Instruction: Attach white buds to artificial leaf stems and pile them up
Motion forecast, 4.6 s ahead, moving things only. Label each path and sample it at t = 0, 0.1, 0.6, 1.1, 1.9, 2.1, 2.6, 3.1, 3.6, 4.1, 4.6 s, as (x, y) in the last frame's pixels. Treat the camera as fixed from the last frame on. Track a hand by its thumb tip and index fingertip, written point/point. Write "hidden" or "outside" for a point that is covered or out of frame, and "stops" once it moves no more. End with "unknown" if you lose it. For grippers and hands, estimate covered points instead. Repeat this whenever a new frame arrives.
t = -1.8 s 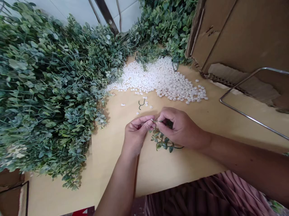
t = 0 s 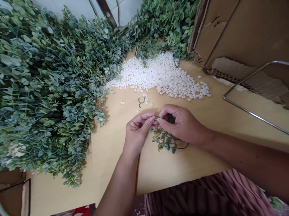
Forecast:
green leaf stem: (165, 137) (165, 137) (165, 137) (165, 137) (164, 136) (165, 134) (164, 136) (165, 127) stops
small white bud: (154, 118) (154, 118) (154, 119) (154, 119) (155, 115) (159, 110) (161, 125) (164, 114) (164, 117) (167, 115) (171, 115)
small white bud: (138, 111) (138, 111) (138, 111) (138, 111) (138, 111) (138, 111) (138, 111) (138, 111) (137, 112) (152, 118) (151, 120)
left hand: (157, 117)/(155, 114) (158, 118)/(156, 114) (157, 118)/(156, 114) (158, 118)/(156, 115) (156, 119)/(155, 112) (157, 131)/(157, 123) (152, 127)/(156, 126) (138, 114)/(138, 110) (140, 111)/(137, 110) (156, 119)/(151, 116) (153, 115)/(155, 118)
right hand: (159, 121)/(163, 124) (159, 121)/(164, 124) (160, 121)/(164, 123) (160, 121)/(164, 124) (157, 119)/(159, 121) (159, 114)/(161, 115) (161, 130)/(159, 128) (162, 118)/(163, 125) (160, 122)/(164, 127) (162, 120)/(163, 125) (163, 119)/(163, 123)

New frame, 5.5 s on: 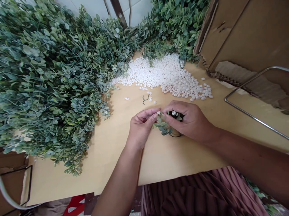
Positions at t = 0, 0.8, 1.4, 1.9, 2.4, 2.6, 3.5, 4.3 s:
green leaf stem: (166, 124) (166, 125) (167, 125) (167, 126) (167, 127) (167, 127) (168, 119) (174, 131)
small white bud: (174, 113) (175, 114) (176, 114) (177, 113) (175, 114) (175, 112) (176, 107) hidden
left hand: (162, 114)/(159, 110) (164, 115)/(159, 109) (165, 115)/(160, 111) (166, 115)/(160, 112) (168, 116)/(164, 114) (167, 116)/(164, 115) (168, 116)/(162, 114) (163, 112)/(162, 111)
right hand: (165, 115)/(163, 118) (165, 115)/(167, 120) (166, 116)/(167, 121) (167, 116)/(170, 121) (165, 116)/(168, 120) (166, 115)/(168, 119) (166, 109)/(167, 112) (160, 114)/(155, 116)

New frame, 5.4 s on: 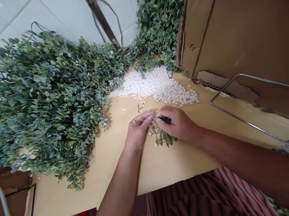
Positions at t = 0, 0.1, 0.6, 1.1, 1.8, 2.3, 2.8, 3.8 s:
left hand: (156, 117)/(154, 113) (155, 117)/(153, 114) (156, 117)/(153, 114) (157, 117)/(154, 114) (156, 117)/(154, 115) (156, 116)/(153, 114) (157, 114)/(155, 112) (161, 116)/(159, 116)
right hand: (159, 120)/(164, 125) (159, 120)/(163, 125) (160, 120)/(161, 125) (160, 120)/(162, 125) (159, 117)/(160, 123) (158, 117)/(160, 123) (160, 114)/(160, 120) (162, 117)/(164, 122)

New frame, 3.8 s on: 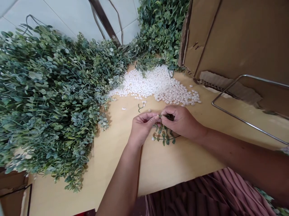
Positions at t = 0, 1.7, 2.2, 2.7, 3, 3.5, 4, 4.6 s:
green leaf stem: hidden hidden (127, 100) (134, 101) (129, 102) (149, 115) (149, 116) (157, 110)
bunch of green leaf stems: hidden hidden hidden hidden (73, 144) (78, 130) (60, 131) (89, 135)

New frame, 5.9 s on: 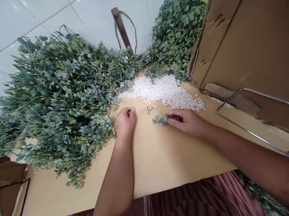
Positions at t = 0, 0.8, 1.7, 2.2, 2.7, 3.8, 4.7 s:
green leaf stem: (162, 119) (167, 127) (170, 130) (169, 130) (169, 130) (168, 131) (167, 125)
small white bud: (133, 110) (157, 118) (163, 120) (165, 119) (165, 120) (166, 121) (162, 128)
left hand: (133, 110)/(134, 111) (162, 119)/(159, 116) (169, 123)/(166, 118) (171, 122)/(168, 118) (169, 121)/(168, 119) (172, 121)/(168, 121) (165, 125)/(163, 124)
right hand: (167, 122)/(164, 120) (167, 125)/(164, 126) (170, 120)/(169, 122) (171, 121)/(173, 125) (171, 121)/(173, 125) (169, 120)/(170, 125) (165, 127)/(165, 123)

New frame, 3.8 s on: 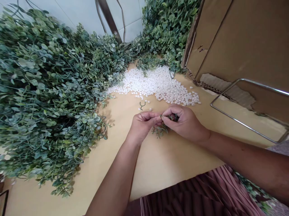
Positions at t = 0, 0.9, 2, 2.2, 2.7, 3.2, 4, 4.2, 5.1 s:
green leaf stem: (163, 126) (163, 120) (161, 124) (162, 124) (164, 116) (165, 115) (165, 116) (165, 117) (170, 122)
small white bud: (160, 117) (156, 125) (157, 125) (159, 126) (160, 119) (161, 118) (162, 118) stops
small white bud: hidden hidden (140, 109) (141, 109) (157, 115) (157, 114) (158, 114) (159, 114) hidden
left hand: (167, 118)/(162, 117) (159, 122)/(157, 121) (138, 110)/(141, 107) (142, 109)/(142, 109) (162, 114)/(159, 111) (162, 114)/(158, 111) (162, 114)/(159, 112) (163, 115)/(159, 113) (163, 116)/(160, 114)
right hand: (164, 116)/(164, 121) (159, 124)/(159, 120) (160, 121)/(161, 125) (161, 121)/(161, 125) (163, 114)/(160, 118) (165, 114)/(163, 116) (166, 115)/(163, 117) (166, 115)/(164, 117) (166, 118)/(164, 106)

